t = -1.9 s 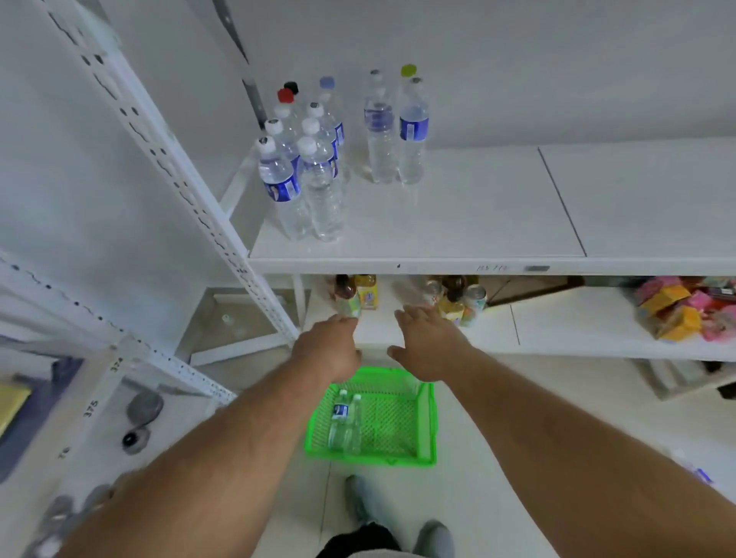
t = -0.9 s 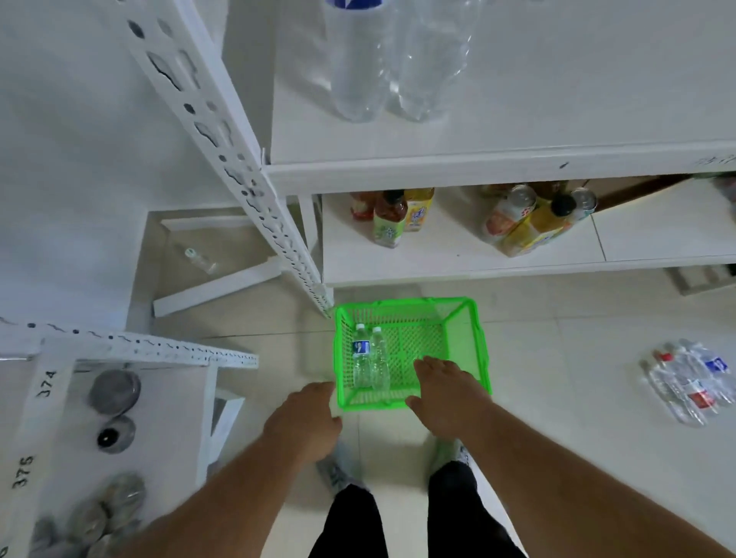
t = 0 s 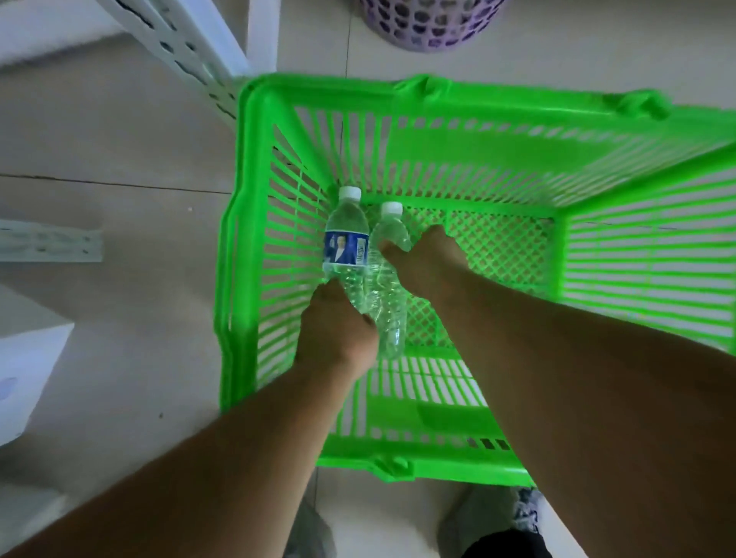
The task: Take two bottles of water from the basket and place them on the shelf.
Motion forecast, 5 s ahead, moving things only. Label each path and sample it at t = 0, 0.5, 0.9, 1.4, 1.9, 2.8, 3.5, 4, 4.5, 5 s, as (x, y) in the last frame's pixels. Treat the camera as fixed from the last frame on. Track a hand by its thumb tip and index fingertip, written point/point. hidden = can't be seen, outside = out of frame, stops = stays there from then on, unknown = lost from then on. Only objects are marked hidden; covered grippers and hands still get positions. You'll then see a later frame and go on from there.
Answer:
blue-label water bottle: (346, 255) (384, 271) (385, 278) hidden hidden hidden hidden hidden hidden hidden
clear unlabeled water bottle: (389, 282) (432, 287) (435, 284) hidden hidden hidden hidden hidden hidden hidden
left hand: (360, 313)/(343, 289) (408, 296)/(376, 292) (407, 313)/(381, 303) unknown
right hand: (377, 238)/(427, 240) (414, 232)/(438, 256) (425, 239)/(446, 261) unknown

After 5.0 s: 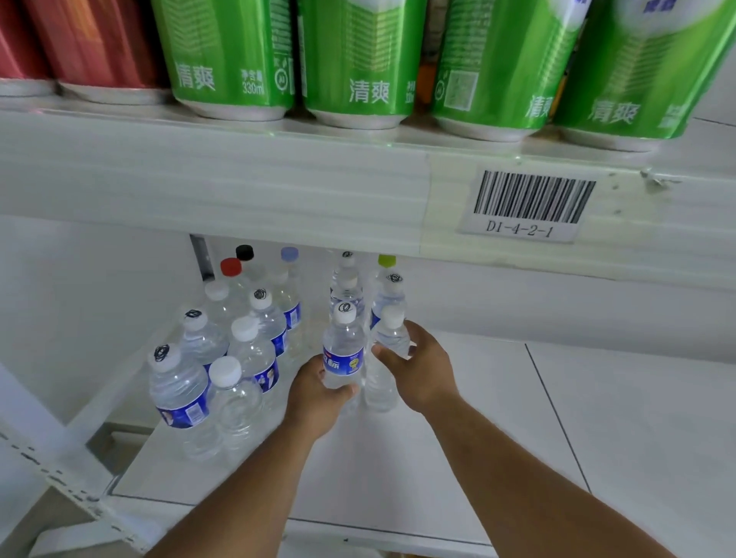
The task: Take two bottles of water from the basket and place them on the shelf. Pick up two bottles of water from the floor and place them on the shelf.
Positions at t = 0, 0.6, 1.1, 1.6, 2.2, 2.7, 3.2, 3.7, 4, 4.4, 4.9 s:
left hand: (357, 386)/(338, 356) (356, 378)/(337, 346) (348, 396)/(323, 357) (340, 508)/(334, 436) outside outside outside unknown
right hand: (377, 343)/(388, 324) (378, 340)/(386, 324) (382, 359)/(401, 333) (374, 482)/(406, 441) outside outside outside unknown

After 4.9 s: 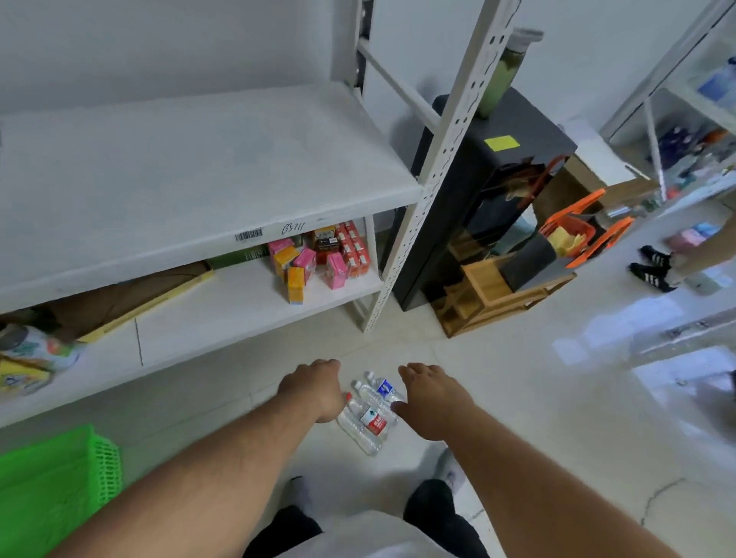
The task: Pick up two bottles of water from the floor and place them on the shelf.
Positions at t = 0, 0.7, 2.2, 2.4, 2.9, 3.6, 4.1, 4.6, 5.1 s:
clear unlabeled water bottle: (358, 431) (358, 431) (358, 431) (347, 438) (344, 443) (300, 443) outside outside outside
red-cap water bottle: (368, 416) (368, 416) (368, 416) (357, 426) (354, 429) (311, 389) outside hidden outside
left hand: (345, 392)/(335, 360) (379, 402)/(352, 399) (360, 436)/(350, 443) (360, 439)/(353, 445) (358, 446)/(351, 447) (327, 439)/(310, 440) outside outside outside
right hand: (390, 400)/(400, 368) (410, 374)/(405, 358) (354, 410)/(357, 406) (348, 420)/(354, 415) (343, 426)/(349, 420) (297, 392)/(294, 378) outside unknown

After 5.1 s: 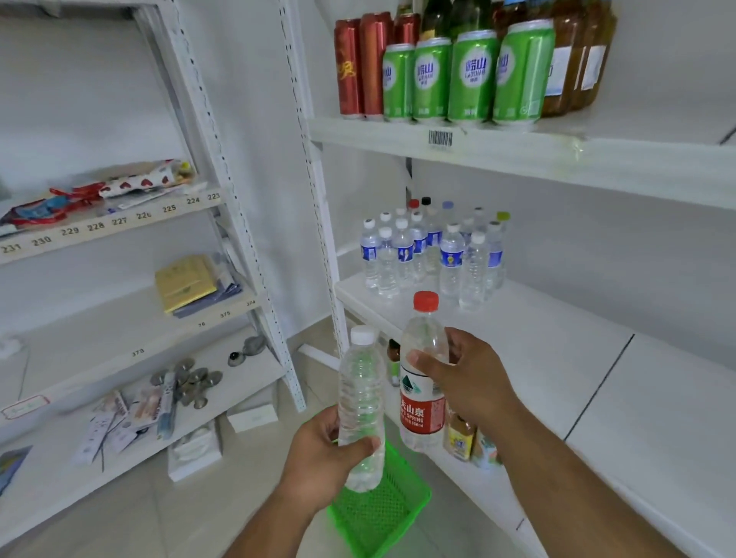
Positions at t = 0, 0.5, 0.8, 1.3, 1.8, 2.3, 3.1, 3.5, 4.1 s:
clear unlabeled water bottle: (362, 408) (381, 309) (389, 285) (423, 267) (435, 270) stops
red-cap water bottle: (423, 372) (419, 296) (418, 276) (448, 269) (455, 279) (461, 280) stops
left hand: (375, 446)/(371, 422) (385, 332)/(385, 312) (386, 304)/(388, 289) (421, 284)/(422, 272) (436, 284)/(436, 268) (438, 289)/(437, 273) (428, 293)/(429, 275) (407, 317)/(425, 295) (426, 451)/(470, 441)
right hand: (412, 352)/(419, 341) (412, 280)/(420, 273) (410, 260)/(426, 254) (439, 260)/(451, 247) (446, 270)/(464, 261) (448, 273)/(469, 259) (447, 275)/(479, 270) (423, 314)/(459, 313) (430, 469)/(488, 497)

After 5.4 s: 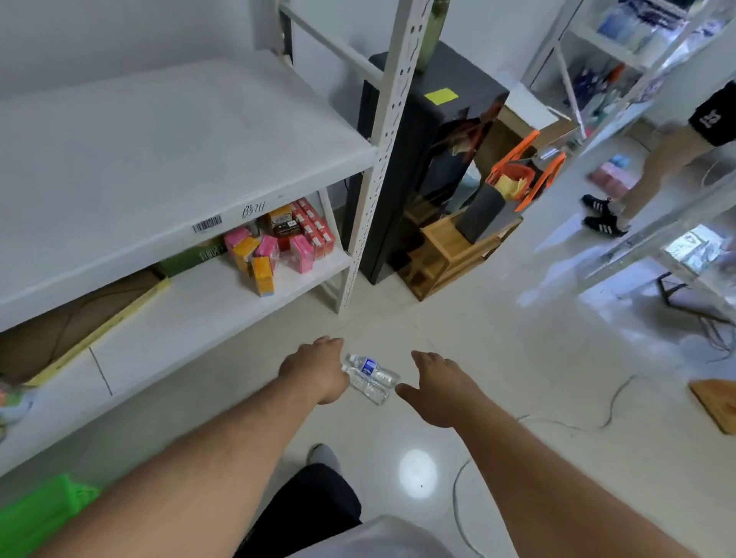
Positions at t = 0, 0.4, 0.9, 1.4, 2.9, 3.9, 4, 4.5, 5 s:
clear unlabeled water bottle: (366, 385) (366, 385) (366, 385) (366, 385) (341, 376) outside outside outside hidden
blue-label water bottle: (373, 370) (373, 370) (373, 370) (373, 370) (348, 340) outside outside outside hidden
left hand: (346, 371)/(340, 335) (355, 308)/(337, 280) (385, 325)/(349, 330) (382, 375)/(360, 391) (358, 375)/(350, 378) outside outside outside unknown
right hand: (397, 383)/(415, 353) (405, 305)/(414, 280) (419, 291)/(411, 277) (377, 343)/(378, 333) (339, 341)/(340, 337) outside outside outside unknown

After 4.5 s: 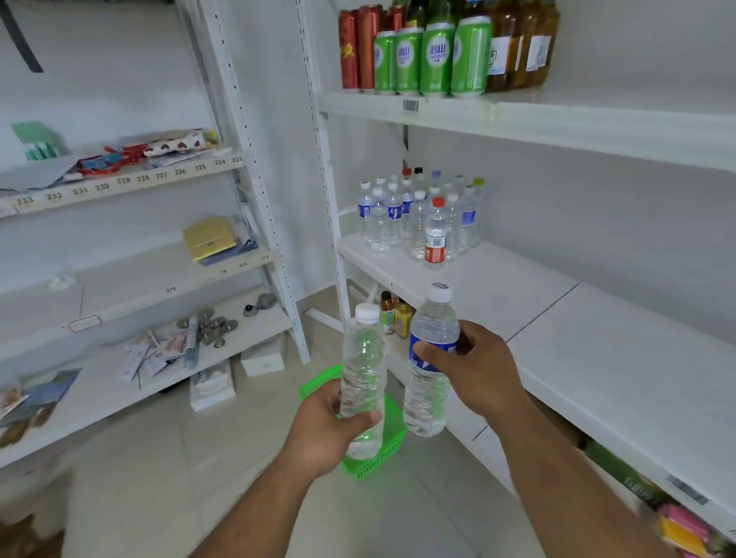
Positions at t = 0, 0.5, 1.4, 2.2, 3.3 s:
clear unlabeled water bottle: (363, 382) (343, 308) (332, 259) (362, 234) (407, 239)
blue-label water bottle: (431, 360) (389, 290) (354, 243) (371, 221) (406, 227)
left hand: (376, 418)/(370, 397) (351, 332)/(347, 316) (331, 272)/(334, 259) (354, 246)/(357, 233) (400, 247)/(403, 236)
right hand: (421, 348)/(431, 331) (380, 281)/(388, 266) (351, 236)/(362, 227) (370, 216)/(384, 211) (401, 230)/(412, 220)

